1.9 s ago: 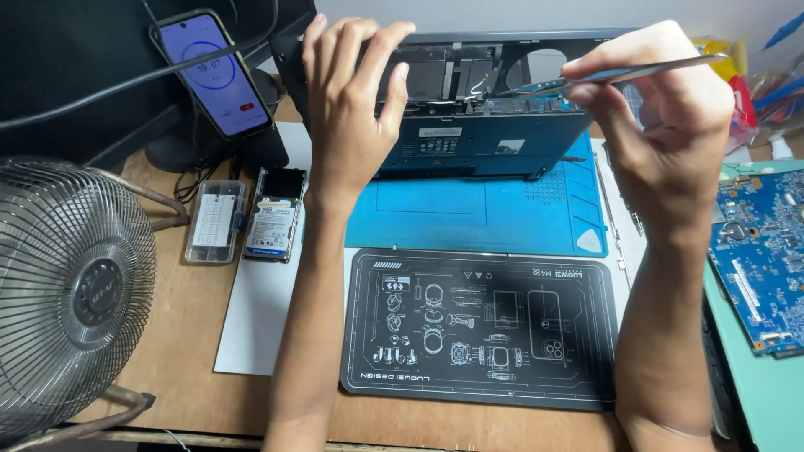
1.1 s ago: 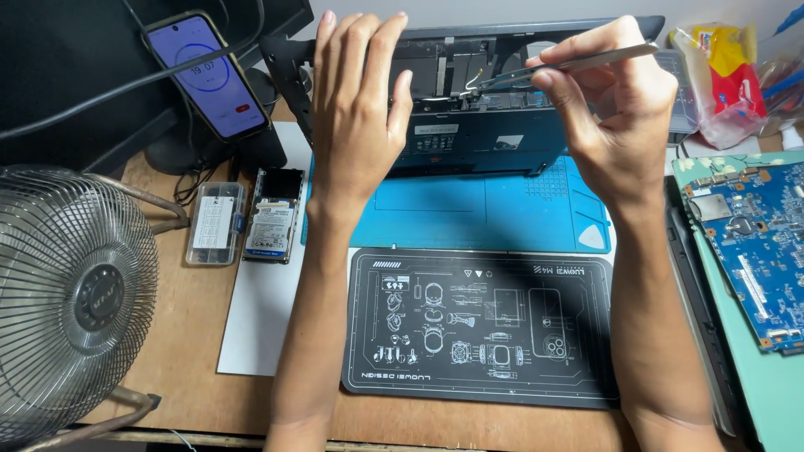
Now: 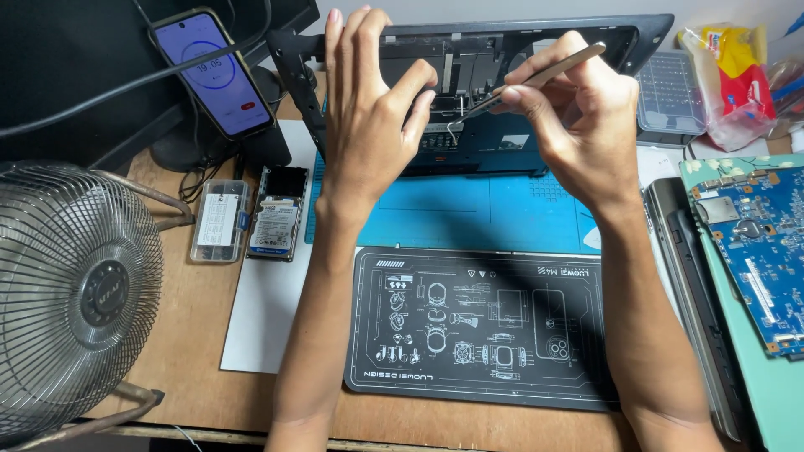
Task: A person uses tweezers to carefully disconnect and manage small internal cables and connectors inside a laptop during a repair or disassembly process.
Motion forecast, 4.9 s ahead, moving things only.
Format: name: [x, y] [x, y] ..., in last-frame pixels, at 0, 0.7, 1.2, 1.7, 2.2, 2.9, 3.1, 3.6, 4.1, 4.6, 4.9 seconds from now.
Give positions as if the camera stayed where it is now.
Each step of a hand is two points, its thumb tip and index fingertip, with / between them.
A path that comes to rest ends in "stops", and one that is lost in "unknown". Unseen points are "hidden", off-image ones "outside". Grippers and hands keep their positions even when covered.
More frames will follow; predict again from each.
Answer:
metal tweezers: [533, 82] [536, 80] [531, 91] [551, 82] [561, 66] [520, 95] [478, 118] [474, 117] [474, 116] [473, 115] [469, 120]
thin white antenna wire: [454, 124] [455, 130] [443, 130] [440, 130] [447, 123] [438, 130] [436, 129] [432, 117] [429, 119] [428, 121] [422, 122]
left hand: [429, 82]/[420, 80] [430, 79]/[417, 85] [418, 81]/[419, 85] [422, 87]/[418, 86] [441, 100]/[433, 104] [432, 97]/[423, 110] [437, 99]/[424, 109] [429, 99]/[419, 105] [426, 98]/[413, 107] [418, 97]/[405, 104] [408, 97]/[395, 103]
right hand: [503, 84]/[511, 83] [514, 82]/[517, 83] [504, 97]/[514, 89] [527, 85]/[536, 80] [548, 64]/[563, 60] [483, 97]/[483, 118] [438, 125]/[467, 151] [435, 125]/[454, 142] [435, 128]/[449, 144] [442, 132]/[460, 146] [440, 136]/[465, 150]

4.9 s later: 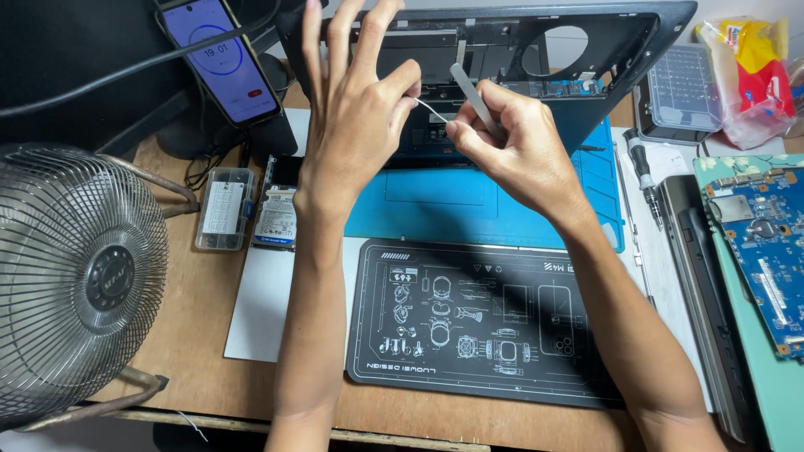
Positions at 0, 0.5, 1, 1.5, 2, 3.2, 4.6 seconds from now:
metal tweezers: [481, 109] [481, 111] [480, 112] [468, 120] [453, 138] [449, 150] [452, 144]
thin white antenna wire: [433, 110] [429, 109] [428, 110] [423, 108] [418, 122] [400, 124] [401, 111]
left hand: [419, 85]/[406, 90] [405, 83]/[396, 90] [404, 80]/[393, 93] [397, 93]/[398, 72] [396, 77]/[392, 91] [385, 84]/[377, 91] [383, 83]/[375, 97]
right hand: [451, 125]/[477, 140] [450, 123]/[490, 139] [447, 126]/[478, 141] [449, 137]/[475, 147] [436, 149]/[470, 154] [431, 163]/[450, 173] [419, 147]/[432, 157]

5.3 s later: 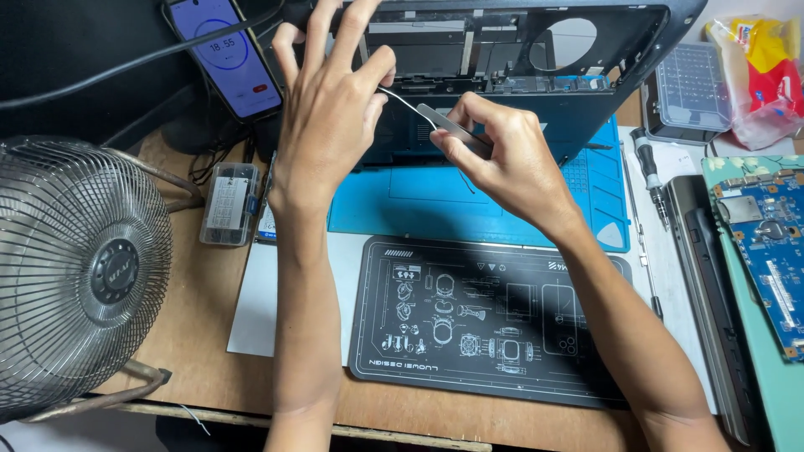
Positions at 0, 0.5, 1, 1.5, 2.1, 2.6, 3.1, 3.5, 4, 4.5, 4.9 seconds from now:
black disassembled laptop: [479, 95] [478, 93] [478, 96] [476, 98] [479, 110] [477, 123] [482, 155] [482, 208] [462, 249] stops
metal tweezers: [461, 133] [468, 128] [449, 153] [456, 143] [595, 88] [676, 79] [729, 73] [705, 87] [656, 147] [475, 263] [446, 282]
thin white antenna wire: [408, 104] [411, 102] [395, 119] [408, 110] [431, 151] [431, 151] [439, 206] [432, 272] [408, 304] stops
left hand: [379, 93]/[381, 84] [361, 74]/[364, 83] [363, 85]/[363, 95] [362, 88]/[371, 94] [374, 63]/[390, 16] [381, 59]/[384, 66] [386, 111]/[376, 132] [392, 256]/[388, 255] [384, 332]/[387, 333] [374, 257]/[375, 263] [375, 233]/[375, 244]
right hand: [437, 136]/[456, 149] [443, 128]/[455, 140] [428, 160]/[445, 166] [427, 151]/[442, 152] [542, 52]/[559, 70] [788, 18]/outside [680, 77]/[687, 82] [663, 94]/[682, 116] [630, 174]/[626, 140] [480, 265]/[485, 250] [462, 291]/[454, 270]

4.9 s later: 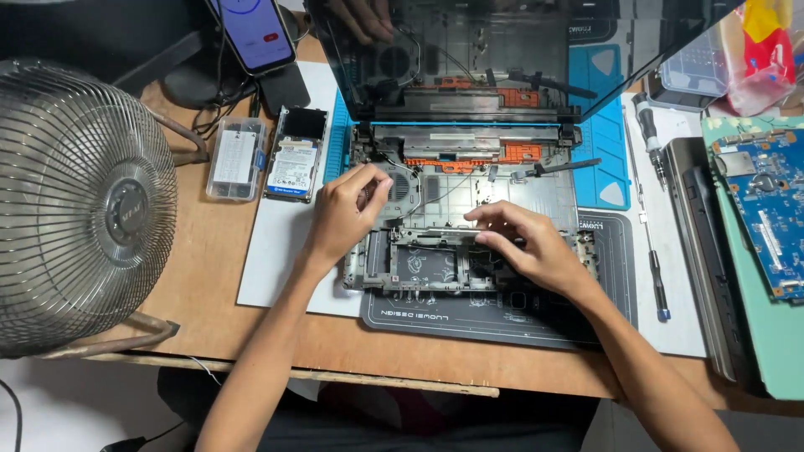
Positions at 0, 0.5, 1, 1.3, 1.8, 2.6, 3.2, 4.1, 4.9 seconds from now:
metal tweezers: [460, 229] [442, 230] [444, 232] [443, 232] [450, 226] [452, 223] [448, 227] stops
thin white antenna wire: [425, 247] [401, 223] [401, 222] [400, 218] [404, 211] [403, 211] [402, 213] [400, 213] [394, 216]
left hand: [390, 180]/[389, 192] [381, 210]/[397, 215] [378, 224]/[398, 222] [378, 219]/[389, 223] [379, 217]/[388, 225] [397, 207]/[388, 220] [399, 218]/[400, 220] [401, 207]/[402, 213] [395, 212]/[407, 203]
right hand: [475, 237]/[467, 217] [466, 239]/[454, 231] [462, 239]/[453, 230] [459, 241]/[450, 232] [466, 234]/[455, 228] [464, 234]/[460, 226] [463, 236]/[457, 228] [464, 239]/[457, 229] [464, 243]/[460, 233]

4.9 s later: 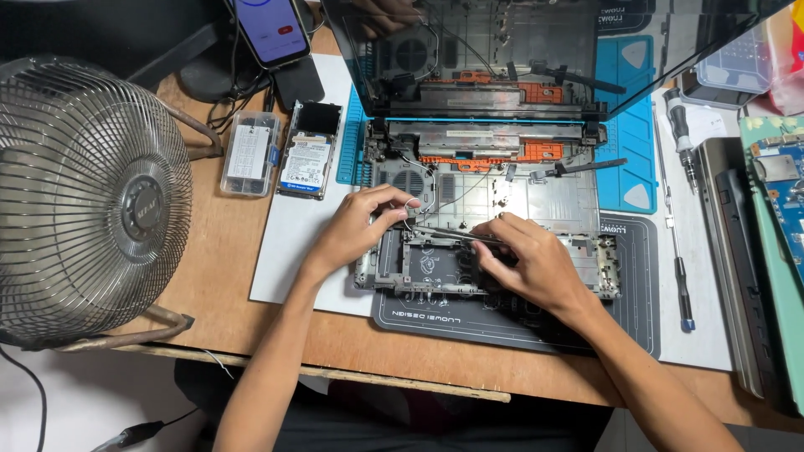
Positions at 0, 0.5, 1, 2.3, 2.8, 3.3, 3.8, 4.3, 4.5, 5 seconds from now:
metal tweezers: [462, 236] [456, 237] [457, 234] [462, 217] [458, 209] [462, 206] [466, 200] [486, 181] stops
thin white antenna wire: [408, 220] [410, 220] [415, 214] [412, 191] [406, 185] [407, 179] [411, 174] [422, 167] stops
left hand: [409, 215]/[422, 206] [412, 213]/[426, 203] [414, 212]/[425, 201] [394, 178]/[408, 175] [326, 200]/[316, 192] [407, 229]/[403, 215] [393, 222]/[400, 215] [394, 228]/[404, 222] [395, 230]/[402, 225] [393, 230]/[405, 229]
right hand: [479, 248]/[475, 238] [472, 249]/[468, 239] [475, 243]/[469, 238] [473, 224]/[468, 221] [478, 214]/[473, 210] [479, 215]/[475, 211] [479, 206]/[476, 206] [498, 190]/[493, 183] stops

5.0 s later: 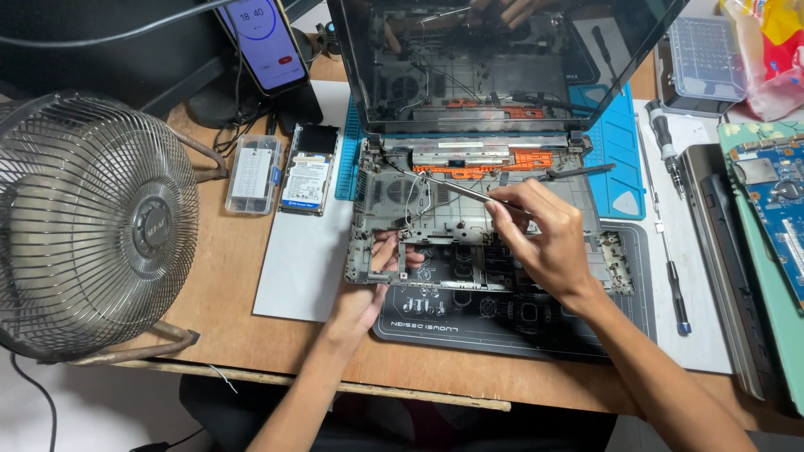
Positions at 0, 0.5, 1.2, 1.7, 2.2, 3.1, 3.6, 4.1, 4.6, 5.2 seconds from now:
metal tweezers: [477, 196] [469, 206] [459, 217] [459, 222] [455, 222] [471, 203] [472, 203] [466, 210] [467, 216] [476, 202]
thin white antenna wire: [416, 182] [406, 193] [396, 187] [394, 187] [394, 182] [414, 185] [413, 187] [406, 204] [404, 204] [416, 177]
left hand: [391, 241]/[402, 241] [394, 241]/[401, 236] [391, 244]/[396, 236] [393, 241]/[397, 235] [390, 243]/[396, 237] [391, 244]/[397, 236] [394, 257]/[396, 238] [399, 300]/[408, 277] [417, 326]/[435, 329] [406, 201]/[400, 184]
right hand: [491, 201]/[484, 196] [485, 214]/[479, 208] [473, 225]/[471, 219] [473, 229]/[470, 222] [470, 231]/[465, 224] [483, 211]/[478, 205] [485, 210]/[481, 204] [478, 222]/[480, 217] [478, 228]/[477, 223] [499, 217]/[493, 213]

